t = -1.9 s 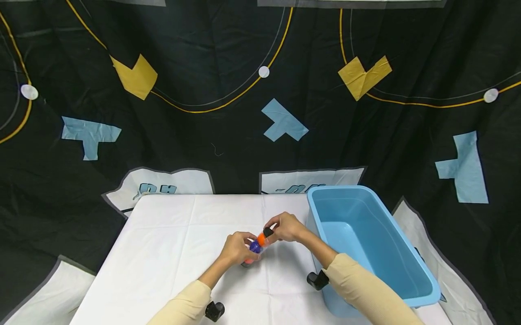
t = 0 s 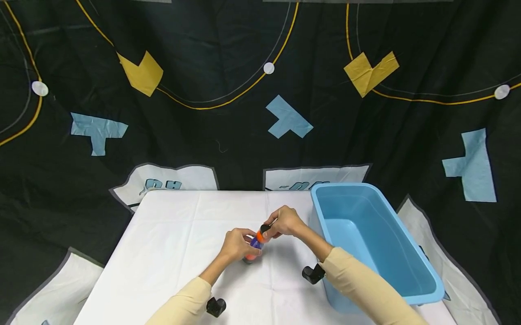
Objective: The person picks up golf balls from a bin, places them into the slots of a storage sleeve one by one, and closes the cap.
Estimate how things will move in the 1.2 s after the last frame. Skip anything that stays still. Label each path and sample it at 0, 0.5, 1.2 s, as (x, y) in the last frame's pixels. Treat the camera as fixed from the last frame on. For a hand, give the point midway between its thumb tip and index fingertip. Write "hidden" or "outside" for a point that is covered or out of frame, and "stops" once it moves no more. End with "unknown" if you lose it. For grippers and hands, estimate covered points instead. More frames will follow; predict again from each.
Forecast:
clear sleeve of colored golf balls with black cap: (256, 244) (255, 244) (247, 233)
left hand: (260, 246) (260, 245) (251, 235)
right hand: (265, 232) (264, 232) (276, 227)

